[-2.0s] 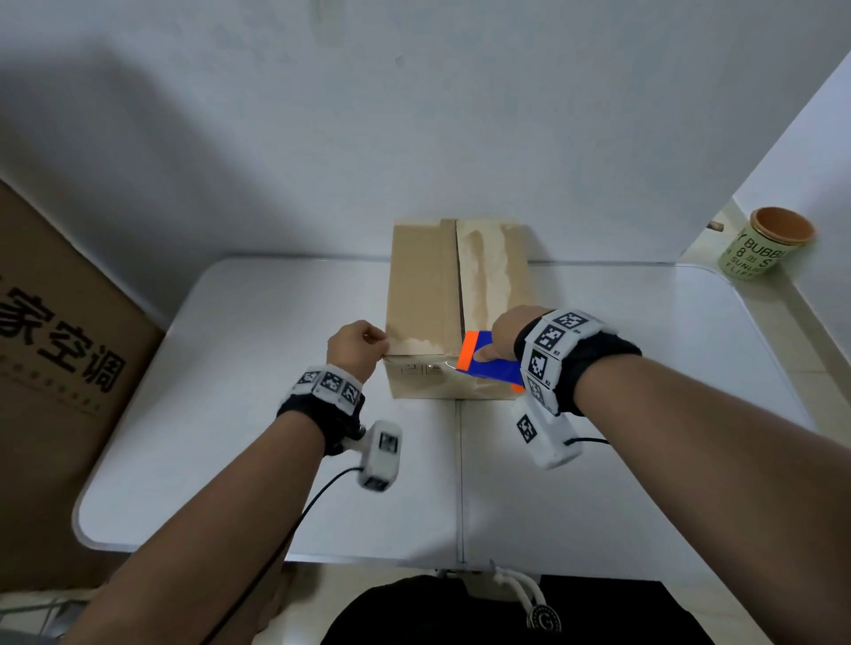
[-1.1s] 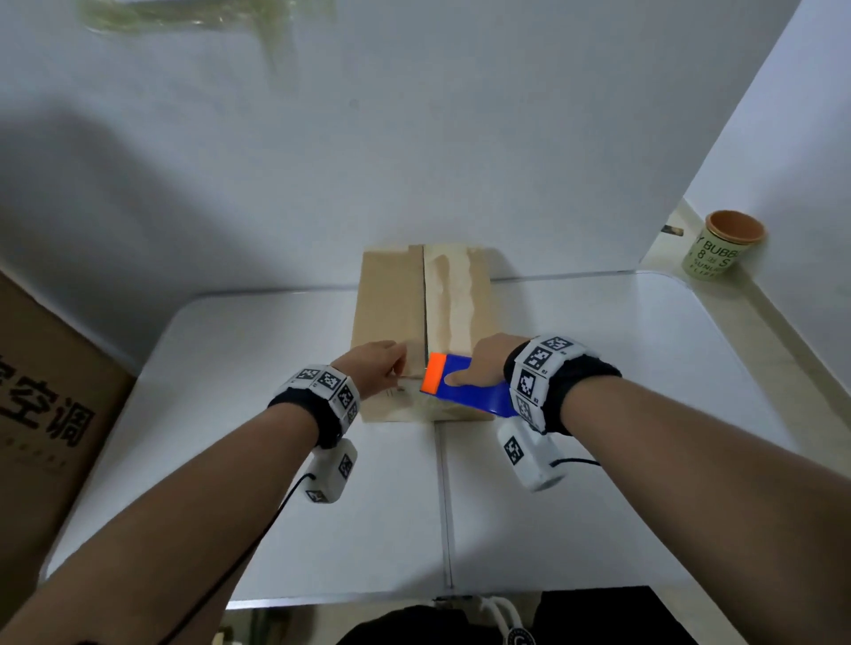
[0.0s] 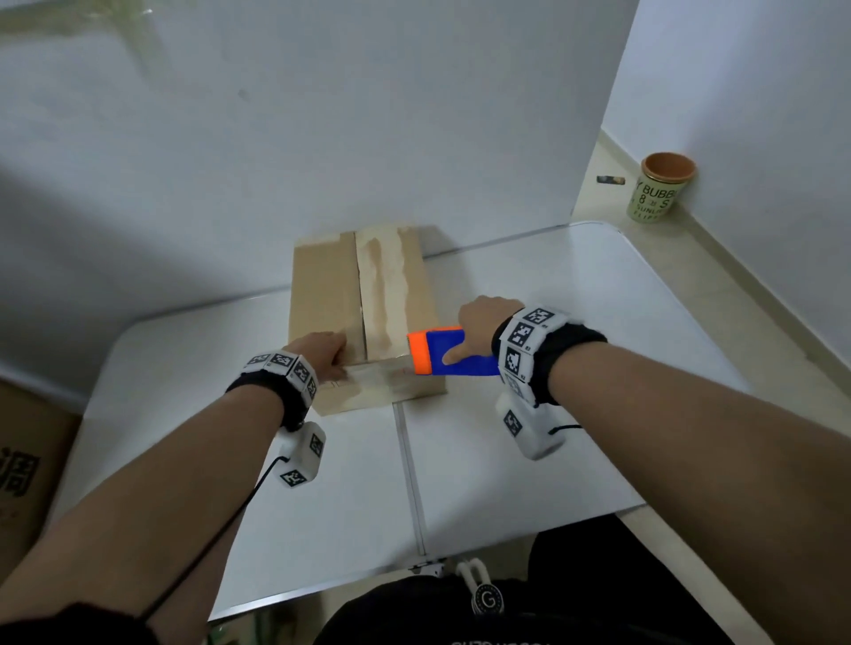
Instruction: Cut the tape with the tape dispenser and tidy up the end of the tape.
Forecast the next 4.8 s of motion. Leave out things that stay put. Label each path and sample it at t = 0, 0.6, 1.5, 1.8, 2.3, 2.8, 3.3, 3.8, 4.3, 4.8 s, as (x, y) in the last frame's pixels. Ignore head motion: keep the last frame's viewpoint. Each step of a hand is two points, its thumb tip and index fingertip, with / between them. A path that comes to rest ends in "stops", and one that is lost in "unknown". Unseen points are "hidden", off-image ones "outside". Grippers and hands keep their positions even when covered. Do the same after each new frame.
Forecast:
brown cardboard box: (364, 314) (365, 313) (365, 310) (365, 308) (349, 315) (348, 310) (351, 312) (351, 311) (351, 309) (347, 305)
orange and blue tape dispenser: (455, 354) (470, 350) (495, 343) (497, 346) (475, 360) (475, 359) (485, 357) (528, 348) (487, 352) (469, 327)
left hand: (345, 374)/(335, 357) (347, 372)/(336, 358) (384, 370)/(374, 352) (394, 359)/(384, 353) (384, 371)/(371, 357) (409, 368)/(408, 349) stops
right hand: (441, 357)/(471, 337) (461, 357)/(497, 340) (483, 347)/(520, 336) (484, 350)/(517, 338) (461, 363)/(496, 352) (464, 363)/(501, 354) (476, 363)/(505, 351) (516, 351)/(557, 342) (477, 349)/(501, 346) (464, 321)/(488, 329)

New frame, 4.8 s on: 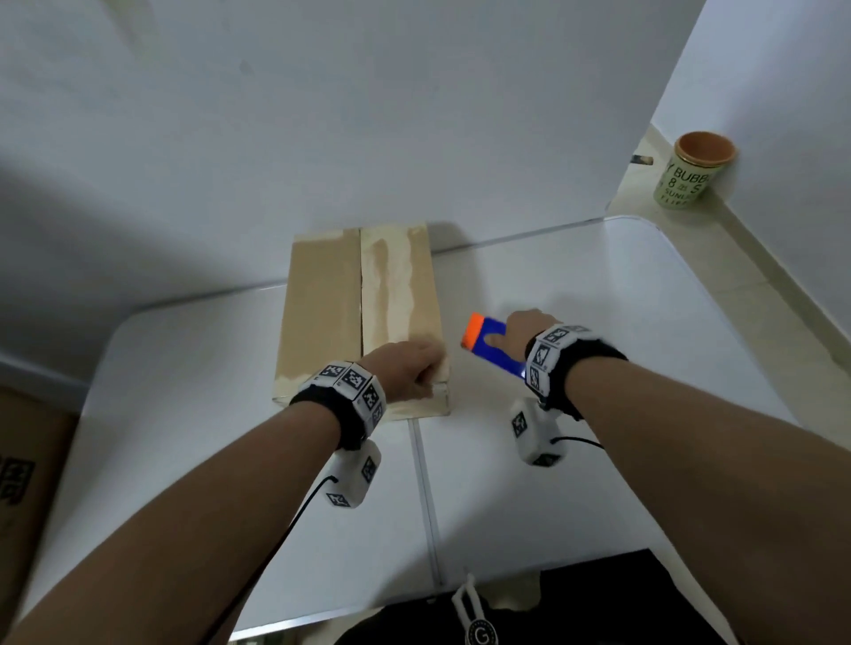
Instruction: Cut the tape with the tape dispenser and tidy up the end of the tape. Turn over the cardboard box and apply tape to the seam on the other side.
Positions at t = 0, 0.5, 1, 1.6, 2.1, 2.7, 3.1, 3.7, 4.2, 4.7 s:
brown cardboard box: (362, 317) (360, 329) (360, 329) (365, 331) (365, 329) (366, 327) (365, 327) (366, 350) (347, 356) (346, 348)
orange and blue tape dispenser: (496, 343) (353, 275) (360, 300) stops
left hand: (431, 389)/(425, 371) (284, 303)/(293, 332) (358, 330)/(347, 346) (420, 388)/(410, 363) (418, 390)/(411, 367) (412, 395)/(406, 376) (414, 393)/(409, 374) (390, 416)/(389, 404) (298, 404)/(312, 390) (287, 370)/(249, 382)
right hand: (490, 337)/(517, 346) (378, 282)/(379, 264) (468, 268)/(462, 274) (442, 362)/(443, 364) (472, 375)/(459, 376) (459, 369)/(453, 380) (436, 354)/(445, 372) (423, 407)/(436, 416) (449, 346)/(458, 328) (454, 332)/(451, 304)

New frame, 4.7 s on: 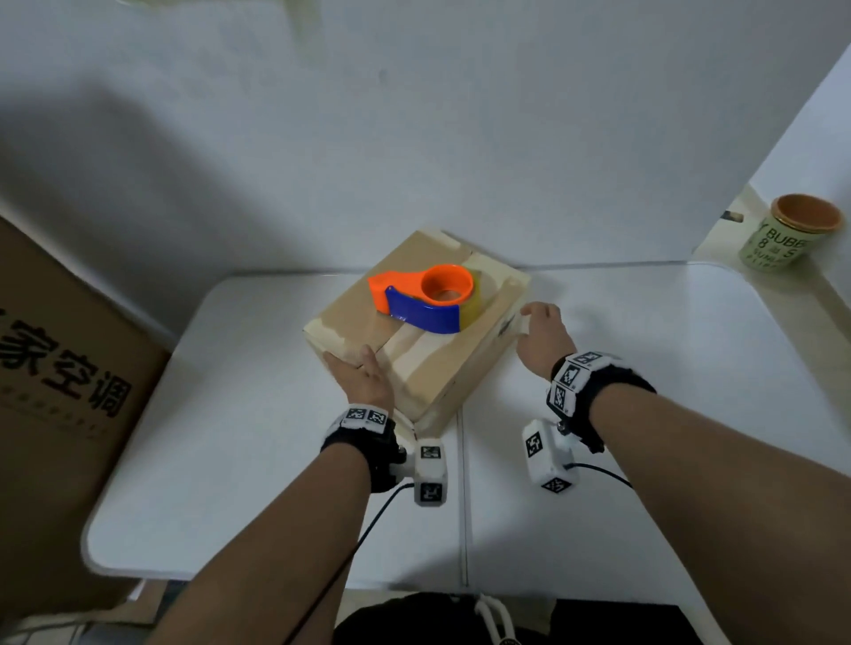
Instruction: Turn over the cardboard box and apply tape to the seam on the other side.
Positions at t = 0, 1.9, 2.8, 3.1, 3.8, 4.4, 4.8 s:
brown cardboard box: (418, 335) (463, 335) (477, 324) stops
orange and blue tape dispenser: (425, 298) (425, 298) (425, 298) (461, 273) (464, 287) (500, 305) (519, 352)
left hand: (363, 343)/(325, 349) (425, 332)/(425, 339) (422, 296)/(423, 296) (406, 287)/(399, 281) (415, 330)/(413, 313) (425, 277)/(444, 303) (466, 302)/(454, 329)
right hand: (525, 338)/(525, 312) (500, 371)/(513, 384) (567, 329)/(577, 346) (505, 253)/(501, 247) (450, 263)/(459, 267) (490, 279)/(492, 301) (508, 343)/(506, 348)

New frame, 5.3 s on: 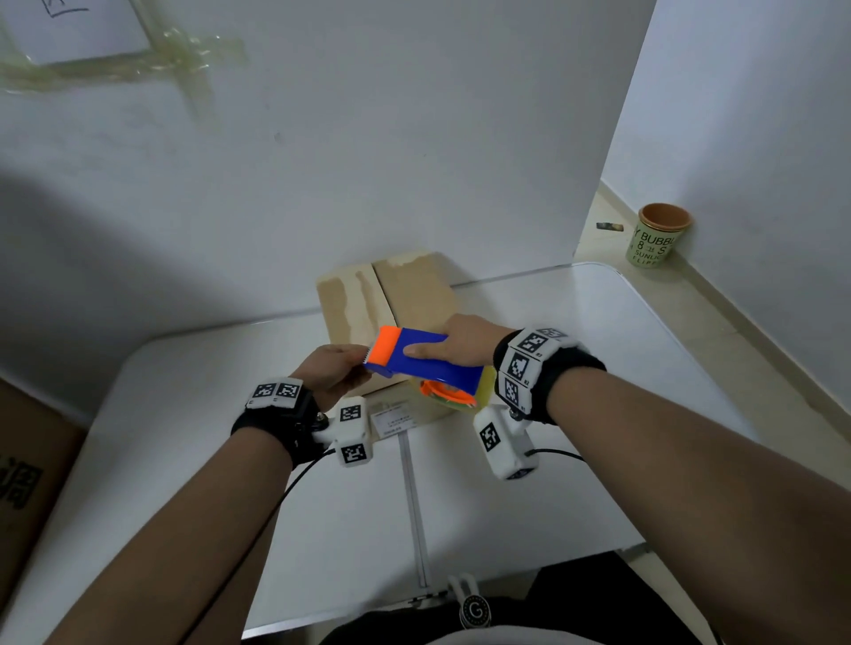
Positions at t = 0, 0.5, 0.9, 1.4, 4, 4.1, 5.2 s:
orange and blue tape dispenser: (431, 366) (466, 360) (467, 372) (454, 371) (450, 373) stops
left hand: (374, 356)/(383, 358) (328, 395)/(331, 391) (338, 405)/(341, 400) (337, 403)/(342, 400) (322, 409)/(324, 409) (322, 405)/(328, 407) (340, 396)/(344, 409)
right hand: (405, 347)/(444, 362) (446, 360)/(481, 349) (443, 372)/(473, 364) (441, 366)/(455, 368) (426, 367)/(441, 374) (433, 372)/(450, 374) unknown

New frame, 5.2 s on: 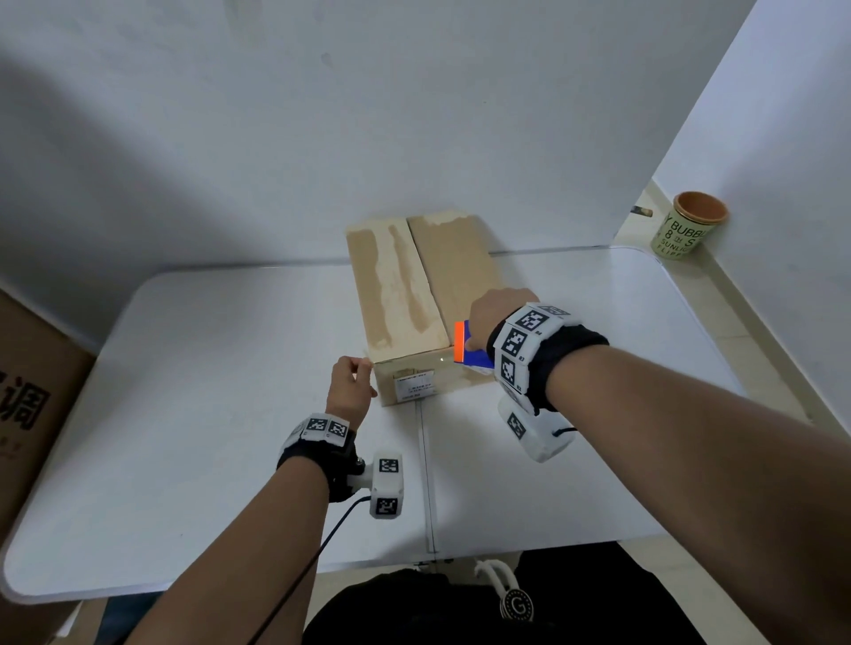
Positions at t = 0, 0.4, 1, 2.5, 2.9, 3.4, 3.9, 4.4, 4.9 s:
orange and blue tape dispenser: (475, 347) (474, 346) (474, 347) (462, 355) (465, 357) (480, 364) (587, 365) (563, 360) (550, 360)

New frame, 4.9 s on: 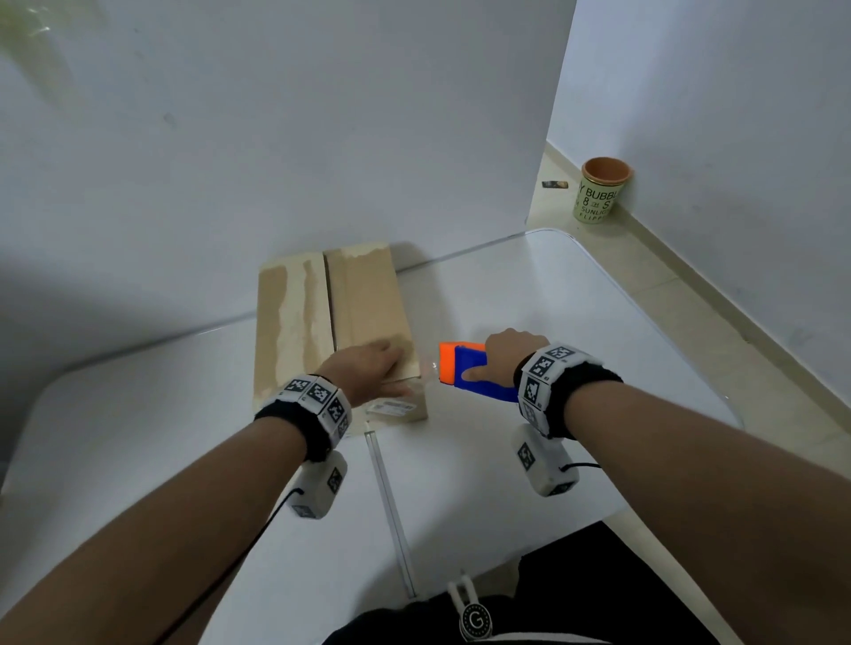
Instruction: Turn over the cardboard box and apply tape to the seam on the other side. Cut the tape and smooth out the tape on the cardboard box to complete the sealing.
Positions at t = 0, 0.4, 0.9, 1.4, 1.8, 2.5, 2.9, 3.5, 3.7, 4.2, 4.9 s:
brown cardboard box: (335, 338) (337, 335) (337, 332) (339, 328) (340, 320) (341, 338) (336, 340) (333, 338) (334, 337) (334, 338) (342, 346)
orange and blue tape dispenser: (479, 370) (485, 367) (484, 363) (498, 357) (488, 335) stops
left hand: (406, 394)/(389, 365) (423, 390)/(407, 358) (434, 385)/(431, 341) (435, 387)/(436, 328) (436, 384)/(438, 328) (372, 353)/(375, 333) (344, 373)/(328, 347) (343, 373)/(327, 347) (342, 373)/(327, 347) (345, 374)/(330, 347) (305, 390)/(291, 386)
right hand: (465, 372)/(498, 366) (473, 371)/(506, 363) (474, 370)/(506, 359) (490, 350)/(511, 356) (473, 321)/(485, 324) (450, 372)/(434, 378) (412, 361)/(412, 372) (416, 366)/(413, 375) (414, 364)/(415, 347) (418, 359)/(414, 347) (409, 335)/(445, 318)

